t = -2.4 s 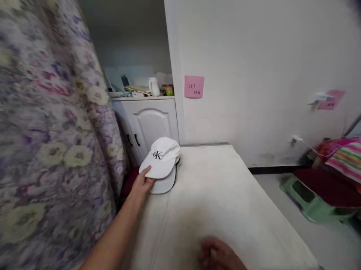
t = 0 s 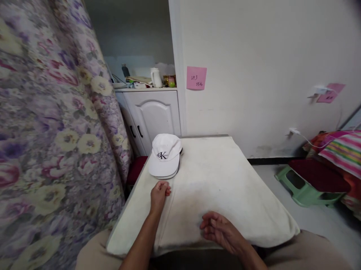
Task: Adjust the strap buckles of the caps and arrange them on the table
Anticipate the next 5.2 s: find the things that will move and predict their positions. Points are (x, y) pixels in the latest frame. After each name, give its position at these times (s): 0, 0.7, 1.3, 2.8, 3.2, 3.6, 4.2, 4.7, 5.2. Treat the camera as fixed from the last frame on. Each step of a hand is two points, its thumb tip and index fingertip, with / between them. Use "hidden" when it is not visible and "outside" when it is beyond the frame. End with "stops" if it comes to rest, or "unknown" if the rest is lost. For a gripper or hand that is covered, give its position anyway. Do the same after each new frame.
left hand: (169, 183)/(168, 185) (176, 190)/(176, 188) (175, 199)/(172, 189) (168, 204)/(164, 192) (179, 202)/(175, 190) (189, 200)/(183, 188) (194, 200)/(188, 187) (191, 205)/(184, 191) (185, 205)/(179, 191)
right hand: (212, 222)/(206, 219) (213, 221)/(207, 219) (235, 205)/(235, 193) (254, 188)/(255, 181) (241, 185)/(243, 178) (242, 186)/(244, 179) (235, 191)/(237, 182) stops

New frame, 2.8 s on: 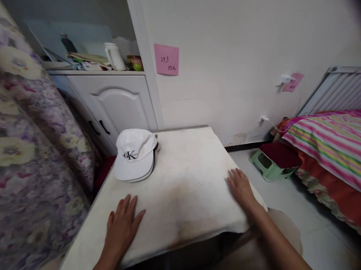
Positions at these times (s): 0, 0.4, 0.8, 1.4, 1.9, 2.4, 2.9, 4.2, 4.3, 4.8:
left hand: (141, 211)/(136, 198) (154, 207)/(149, 193) (165, 202)/(159, 190) (170, 202)/(164, 188) (168, 208)/(159, 193) (160, 209)/(153, 195) (161, 209)/(155, 194) (170, 198)/(166, 186) stops
right hand: (230, 179)/(231, 171) (218, 177)/(220, 169) (219, 178)/(221, 170) (213, 184)/(215, 174) stops

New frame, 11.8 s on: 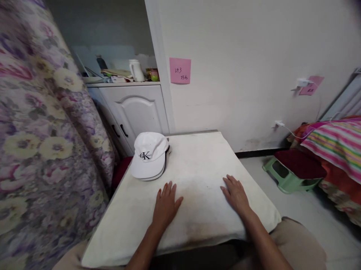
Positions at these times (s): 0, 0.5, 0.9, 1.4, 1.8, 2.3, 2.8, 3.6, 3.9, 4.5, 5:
right hand: (223, 187)/(224, 179) (224, 189)/(224, 181) (214, 190)/(214, 181) unknown

